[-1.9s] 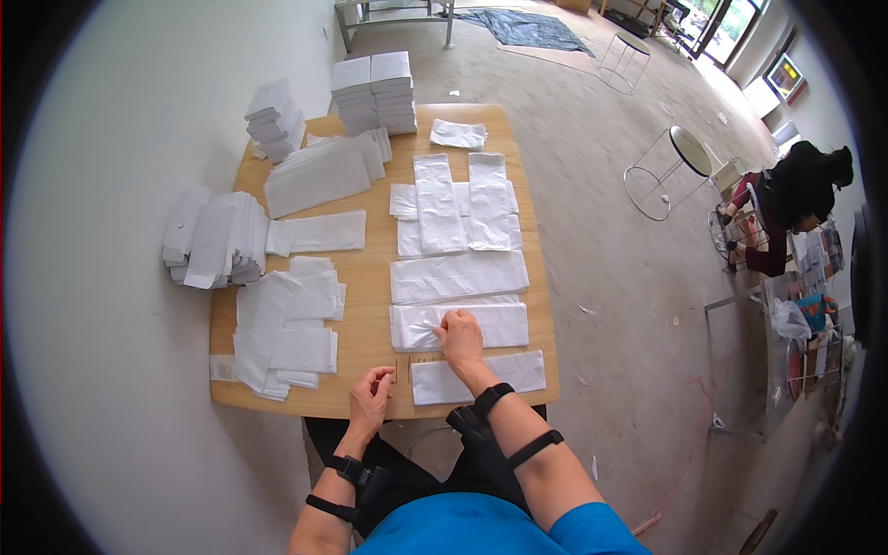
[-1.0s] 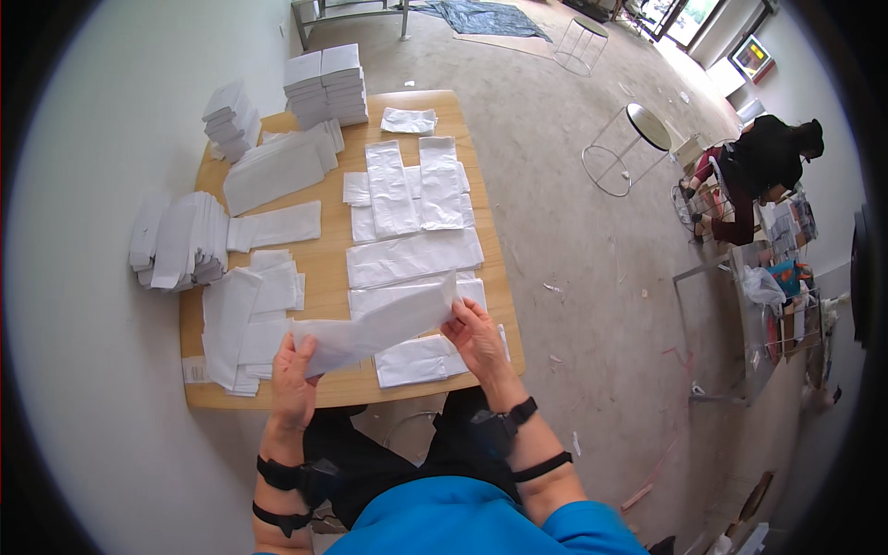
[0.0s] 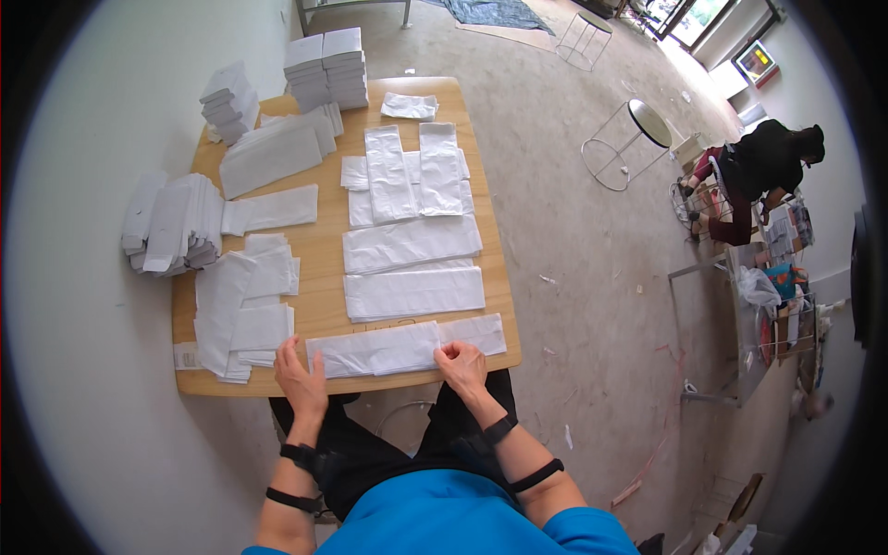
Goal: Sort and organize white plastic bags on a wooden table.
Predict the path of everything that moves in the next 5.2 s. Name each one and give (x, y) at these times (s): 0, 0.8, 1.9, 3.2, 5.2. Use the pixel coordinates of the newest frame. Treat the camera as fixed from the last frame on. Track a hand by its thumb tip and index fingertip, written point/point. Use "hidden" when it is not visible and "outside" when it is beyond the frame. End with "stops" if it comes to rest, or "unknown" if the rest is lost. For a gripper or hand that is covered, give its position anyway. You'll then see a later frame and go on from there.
white plastic bag: (375, 351) (371, 351) (370, 352) (368, 351) (356, 358)
left hand: (312, 348)/(299, 339) (418, 347)/(417, 349) (411, 341)/(411, 351) (413, 345)/(409, 354) (388, 401)/(364, 352)
right hand: (439, 350)/(442, 355) (426, 351)/(432, 352) (424, 352)/(427, 353) (421, 347)/(439, 322) (475, 334)/(483, 319)

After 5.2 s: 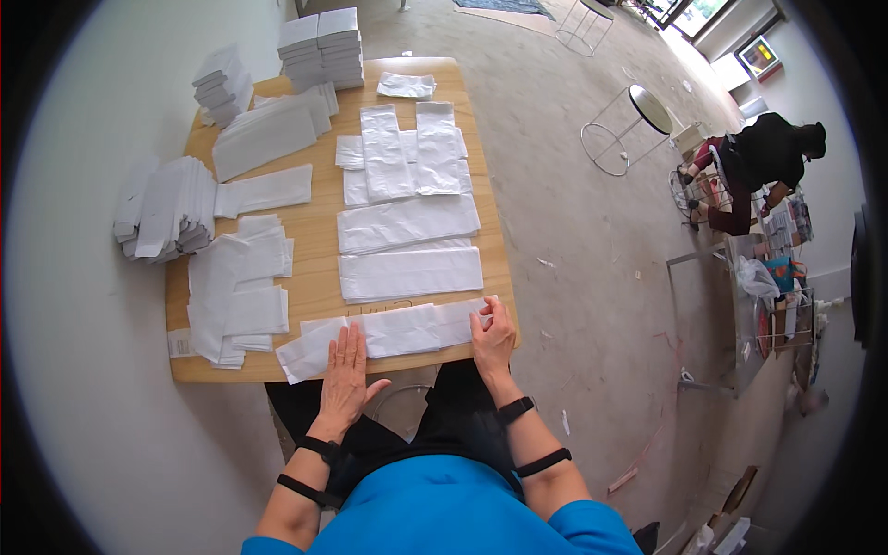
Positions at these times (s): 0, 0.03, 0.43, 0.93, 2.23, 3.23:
white plastic bag: (358, 340) (359, 340) (359, 339) (315, 347) stops
white plastic bag: (459, 321) (461, 322) (461, 322) (465, 323) (405, 331) (407, 331)
left hand: (390, 384)/(366, 333) (389, 383)/(364, 333) (384, 384)/(357, 331) (430, 333)/(430, 327) (383, 328)/(360, 307) (389, 325)/(389, 324)
right hand: (478, 318)/(487, 303) (478, 318)/(488, 302) (476, 322)/(490, 303) (501, 319)/(513, 314) (444, 321)/(448, 325) (433, 323)/(437, 326)

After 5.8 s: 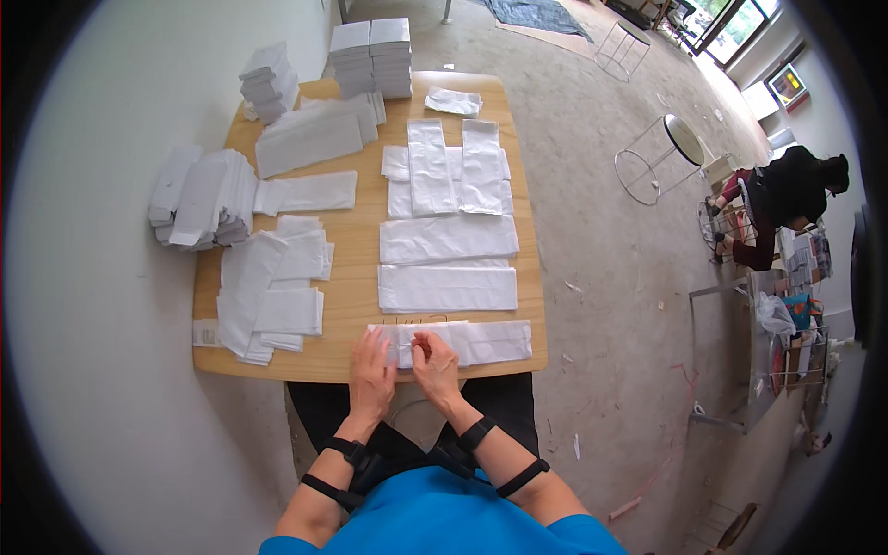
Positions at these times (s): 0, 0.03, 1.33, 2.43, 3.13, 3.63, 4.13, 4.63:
white plastic bag: (383, 339) (382, 338) (424, 344) hidden hidden hidden hidden hidden
left hand: (398, 364)/(388, 342) (395, 361)/(384, 343) (401, 346)/(397, 339) (403, 351)/(397, 355) (403, 349)/(400, 343) (400, 341)/(399, 328) (408, 351)/(411, 356) (406, 351)/(409, 357)
right hand: (418, 344)/(418, 334) (418, 344)/(417, 335) (461, 336)/(462, 341) (407, 341)/(409, 321) (432, 340)/(430, 331) (476, 338)/(470, 328) (432, 340)/(429, 333) (419, 320)/(417, 313)

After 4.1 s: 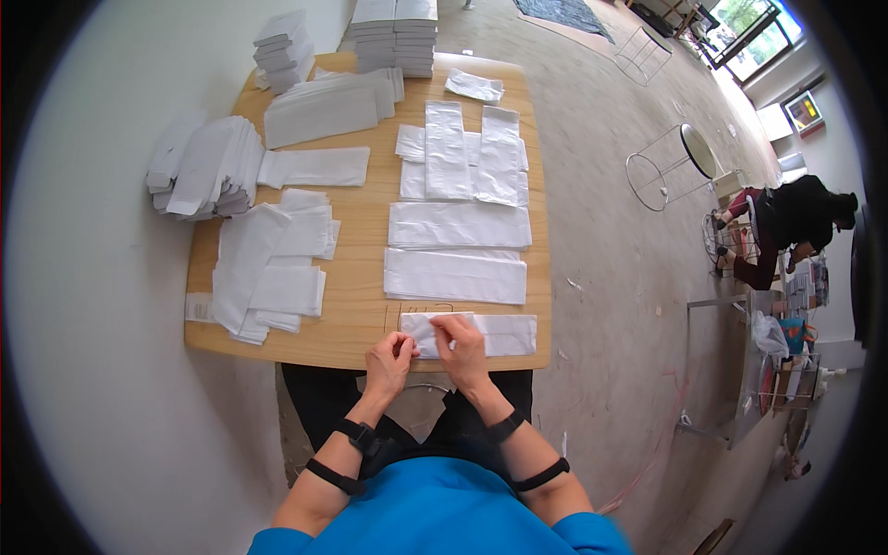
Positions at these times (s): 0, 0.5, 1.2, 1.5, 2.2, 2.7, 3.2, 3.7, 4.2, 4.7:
white plastic bag: (455, 276) (455, 276) (470, 267) (468, 268) (405, 343) (407, 333) stops
left hand: (411, 338)/(414, 343) (410, 338)/(412, 344) (391, 266)/(393, 270) (430, 253)/(413, 256) (331, 328)/(335, 323) (343, 331)/(336, 325) (446, 329)/(446, 335) (451, 333)/(446, 338) (449, 333)/(445, 340) (441, 326)/(437, 335)
right hand: (439, 328)/(435, 321) (427, 307)/(425, 300) (447, 270)/(449, 269) (448, 265)/(452, 273) (480, 342)/(475, 340) (466, 324)/(478, 324) (467, 327)/(476, 323) (453, 342)/(456, 340) (450, 341)/(456, 342) (458, 338)/(479, 328)

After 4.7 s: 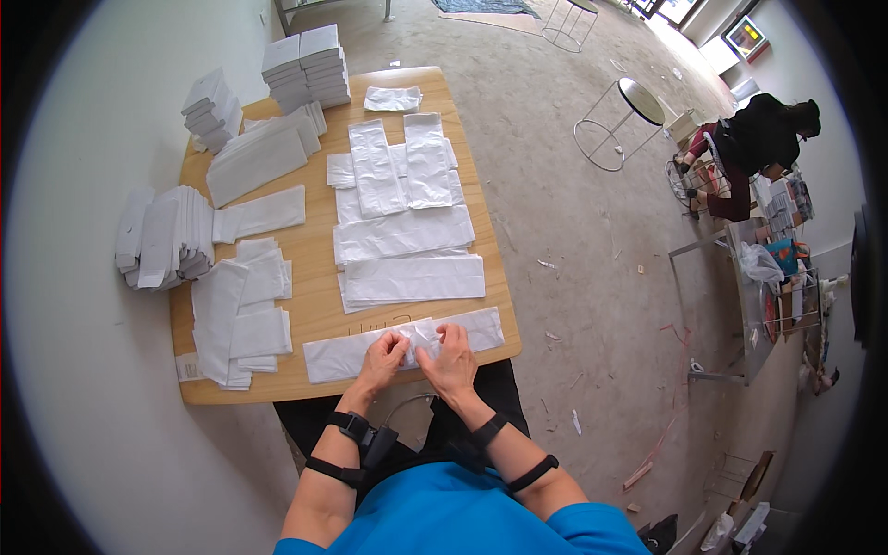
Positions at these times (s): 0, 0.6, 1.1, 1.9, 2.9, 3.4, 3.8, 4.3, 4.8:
white plastic bag: (479, 329) (479, 329) (479, 329) (442, 336) (402, 347) stops
white plastic bag: (368, 350) (363, 352) (308, 364) (308, 364) (308, 364) (308, 364) (308, 364) (308, 364) (301, 368)
left hand: (407, 338)/(406, 348) (387, 338)/(389, 346) (349, 357)/(346, 352) (429, 352)/(424, 329) (366, 339)/(352, 322) (384, 365)/(371, 374) (376, 358)/(371, 365) (393, 353)/(389, 346) (356, 360)/(342, 350)
right hand: (424, 346)/(442, 332) (430, 342)/(425, 336) (453, 331)/(454, 324) (472, 336)/(483, 322) (440, 334)/(445, 340) (441, 334)/(447, 340) (440, 333)/(446, 340) (439, 334)/(446, 339) (435, 345)/(435, 343)

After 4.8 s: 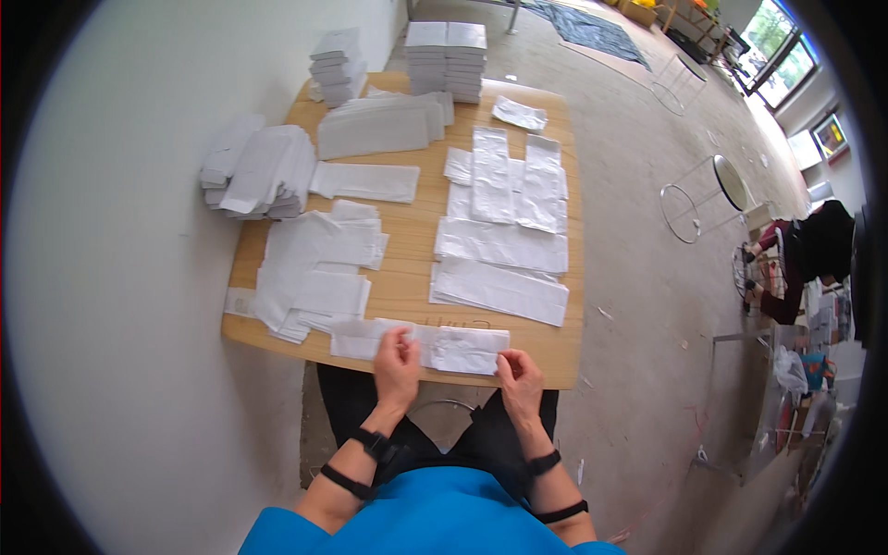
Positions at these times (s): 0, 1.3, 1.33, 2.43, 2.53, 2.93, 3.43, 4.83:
white plastic bag: (469, 350) (421, 343) (422, 344) (423, 340) (421, 340) (421, 342) (454, 341) hidden
white plastic bag: (368, 340) (505, 353) (505, 354) (511, 354) (508, 354) (511, 354) (530, 345) (530, 345)
left hand: (420, 349)/(408, 335) (439, 384)/(430, 340) (437, 384)/(428, 340) (430, 360)/(425, 354) (429, 356)/(424, 355) (417, 347)/(412, 348) (465, 363)/(461, 361) (425, 335)/(428, 332)
right hand: (500, 357)/(500, 355) (561, 351)/(553, 355) (561, 350)/(553, 355) (462, 350)/(459, 342) (460, 349)/(457, 342) (458, 349)/(457, 341) (478, 345)/(479, 352) (472, 292)/(481, 290)

